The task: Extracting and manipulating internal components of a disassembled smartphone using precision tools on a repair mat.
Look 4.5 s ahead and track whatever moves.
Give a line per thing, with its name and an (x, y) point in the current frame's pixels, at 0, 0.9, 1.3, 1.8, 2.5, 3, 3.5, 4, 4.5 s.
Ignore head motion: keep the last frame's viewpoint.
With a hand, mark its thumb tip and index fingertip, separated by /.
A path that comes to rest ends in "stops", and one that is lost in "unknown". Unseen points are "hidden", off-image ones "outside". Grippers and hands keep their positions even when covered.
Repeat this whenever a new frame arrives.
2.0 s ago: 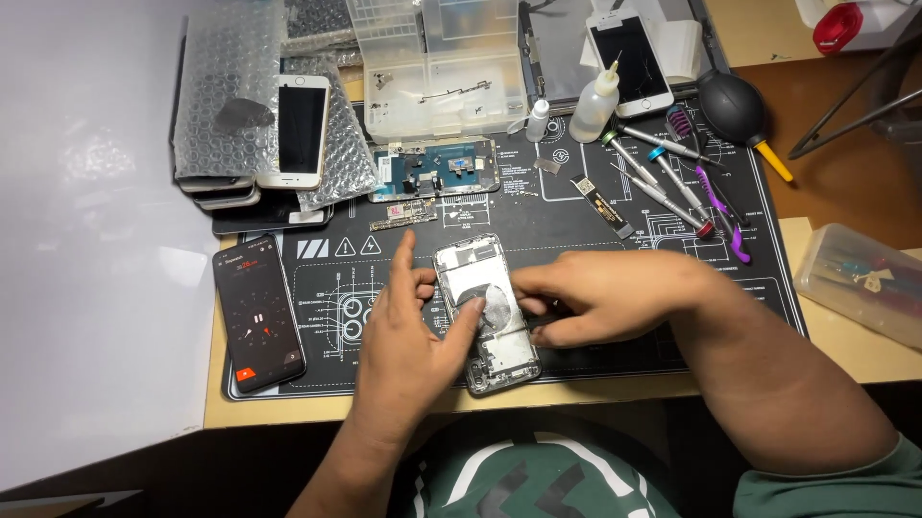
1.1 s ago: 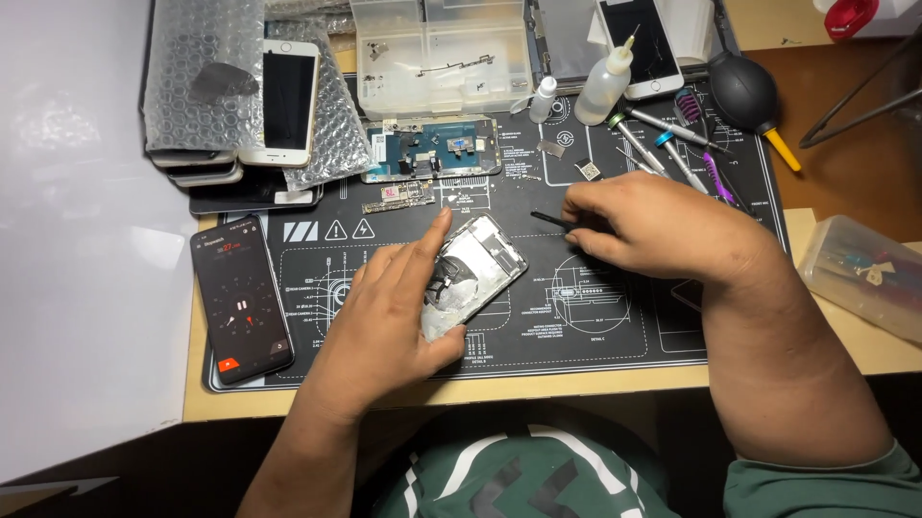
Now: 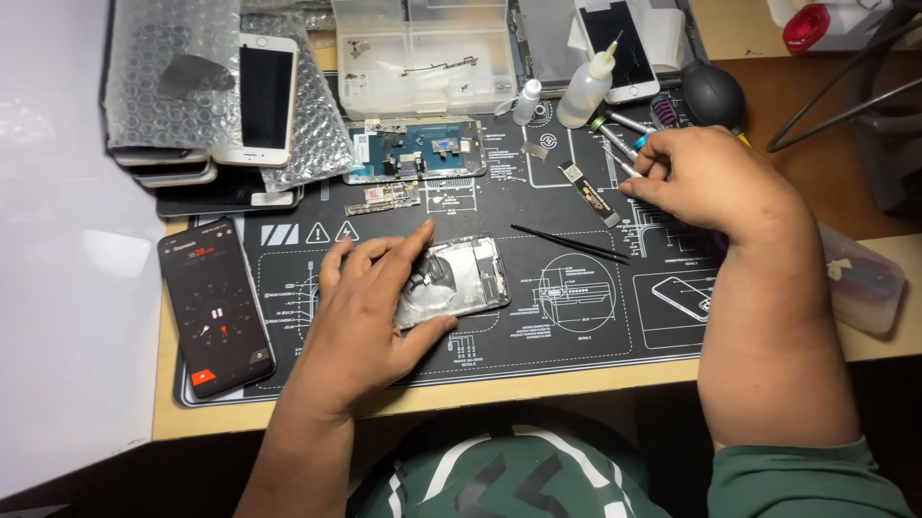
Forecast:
opened smartphone chassis: (431, 285) (424, 291) (430, 290) (430, 290) (422, 294) (419, 293) (418, 293) (419, 293) (418, 304)
red-capped precision screwdriver: (647, 189) (599, 225) (635, 201) (637, 192) stops
blue-capped precision screwdriver: (663, 170) hidden hidden (664, 167) (506, 249) (504, 258) (492, 281) (500, 272) (479, 287)
left hand: (454, 322)/(429, 224) (460, 330)/(433, 228) (457, 329)/(433, 226) (459, 330)/(432, 225) (459, 333)/(427, 219) (460, 334)/(427, 222) (460, 334)/(427, 221) (459, 332)/(427, 222) (444, 351)/(425, 247)
right hand: (627, 186)/(644, 182) (624, 177)/(590, 199) (623, 184)/(617, 188) (661, 158)/(663, 175) (511, 271)/(493, 207) (506, 284)/(488, 230) (509, 301)/(466, 279) (510, 281)/(476, 263) (479, 313)/(457, 293)

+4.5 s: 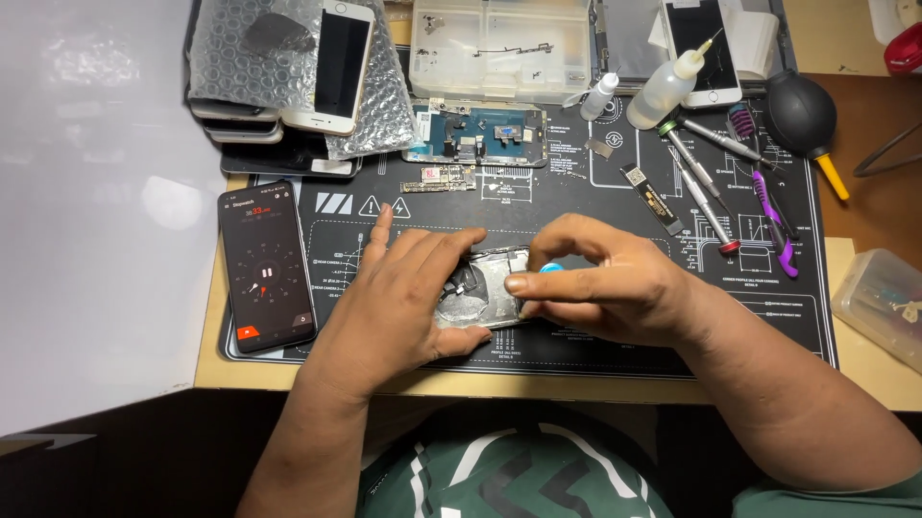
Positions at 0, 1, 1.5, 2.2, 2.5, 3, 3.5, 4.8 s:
blue-capped precision screwdriver: (539, 281) (541, 263) (567, 189) (501, 156) (552, 146) (667, 195) (673, 221) (672, 224)
left hand: (482, 342)/(479, 234) (490, 334)/(459, 204) (485, 349)/(478, 257) (482, 350)/(476, 261) (485, 340)/(472, 252) (491, 340)/(479, 237) (510, 342)/(522, 295) (447, 267)/(450, 251)
right hand: (530, 307)/(514, 284) (548, 282)/(534, 226) (551, 222)/(534, 198) (499, 214)/(466, 153) (533, 197)/(509, 143) (680, 222)/(653, 196) (684, 235)/(661, 223) (529, 296)/(540, 306)

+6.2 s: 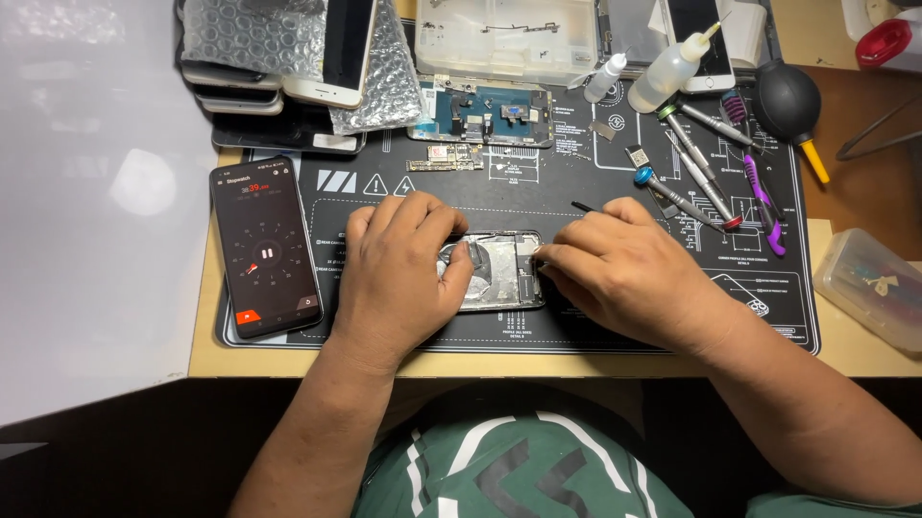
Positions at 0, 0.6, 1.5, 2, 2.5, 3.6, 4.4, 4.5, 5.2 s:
blue-capped precision screwdriver: (680, 201) (680, 201) (680, 201) (680, 201) (671, 188) (596, 273) (590, 282) stops
left hand: (460, 247)/(463, 236) (461, 248)/(462, 236) (461, 248)/(461, 232) (520, 302)/(491, 228) (496, 312)/(494, 225) stops
right hand: (545, 259)/(547, 257) (533, 242)/(553, 249) (574, 171)/(575, 170) (698, 190)/(690, 174) (672, 194)/(676, 191) (585, 289)/(590, 244) (574, 299)/(574, 260) (573, 302)/(567, 263) (577, 298)/(575, 258)

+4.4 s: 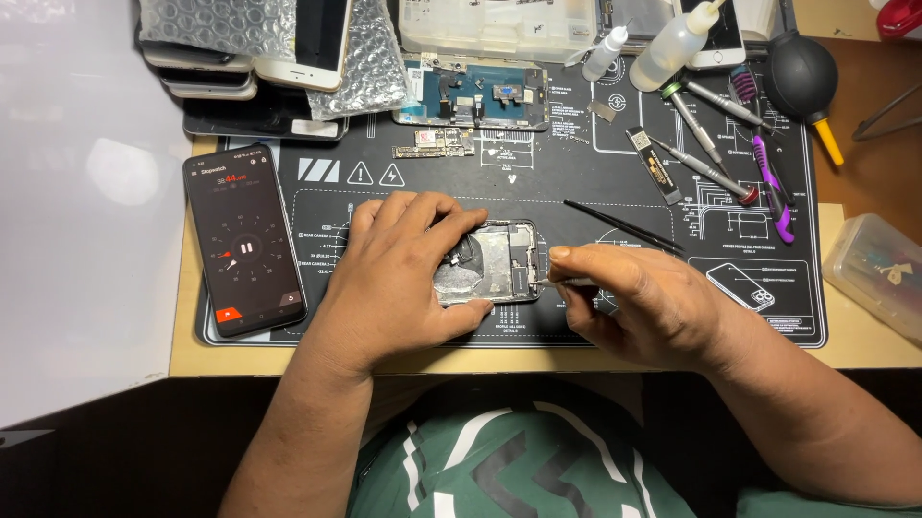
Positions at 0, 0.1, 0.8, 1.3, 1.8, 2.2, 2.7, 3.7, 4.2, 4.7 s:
blue-capped precision screwdriver: (582, 279) (581, 280) (578, 279) (568, 280) (561, 281) (567, 278) (568, 277) (568, 275) (570, 265) (585, 243)
right hand: (567, 294)/(566, 255) (566, 297)/(558, 258) (570, 293)/(567, 252) (545, 309)/(549, 270) (585, 289)/(553, 245) (547, 301)/(555, 270) (548, 308)/(563, 276) (556, 292)/(539, 287) (555, 289)/(549, 254) (575, 264)/(602, 209)

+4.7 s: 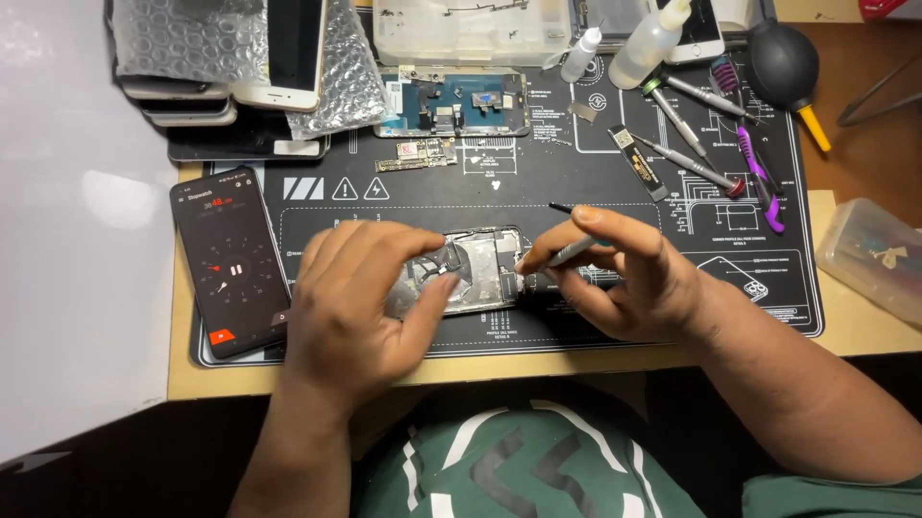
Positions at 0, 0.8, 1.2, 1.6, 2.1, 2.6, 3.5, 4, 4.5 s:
blue-capped precision screwdriver: (568, 253) (526, 112) (572, 120) (562, 227) (550, 242) (545, 256) stops
left hand: (448, 279)/(437, 259) (483, 317)/(453, 221) (481, 317)/(455, 221) (482, 315)/(458, 228) stops
right hand: (563, 272)/(582, 219) (513, 176)/(489, 122) (554, 166)/(522, 128) (550, 254)/(581, 174) (545, 263)/(560, 201) (531, 278)/(552, 229) (559, 266)/(557, 219) (548, 273)/(556, 218) (547, 274)/(554, 217)

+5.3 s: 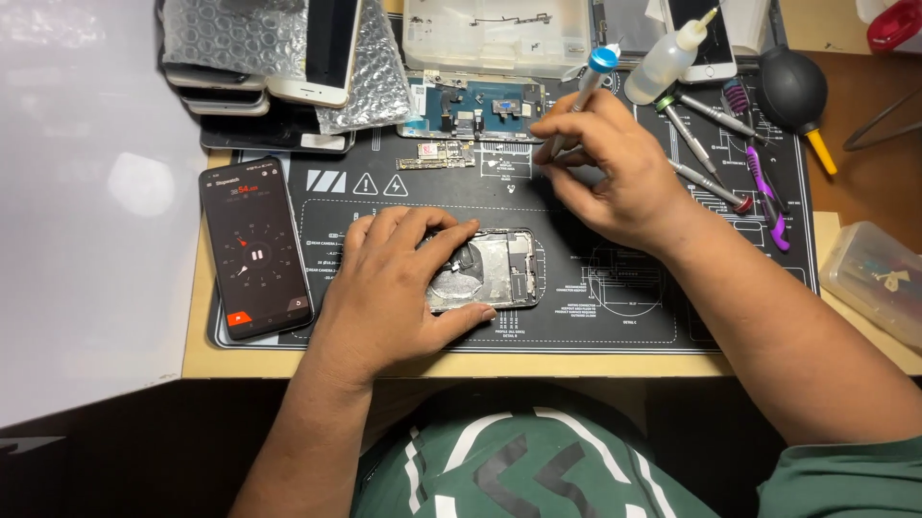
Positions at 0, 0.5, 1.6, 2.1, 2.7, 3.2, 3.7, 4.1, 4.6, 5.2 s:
blue-capped precision screwdriver: (579, 104) (565, 107) (550, 203) (549, 210) (548, 216) (569, 197) (581, 104) (569, 104) (638, 127) (587, 265)
right hand: (546, 168)/(536, 134) (542, 172)/(525, 120) (533, 230)/(561, 167) (554, 227)/(558, 178) (535, 241)/(560, 186) (554, 221)/(590, 159) (547, 168)/(544, 129) (538, 177)/(532, 118) (614, 157)/(597, 133) (575, 288)/(622, 235)

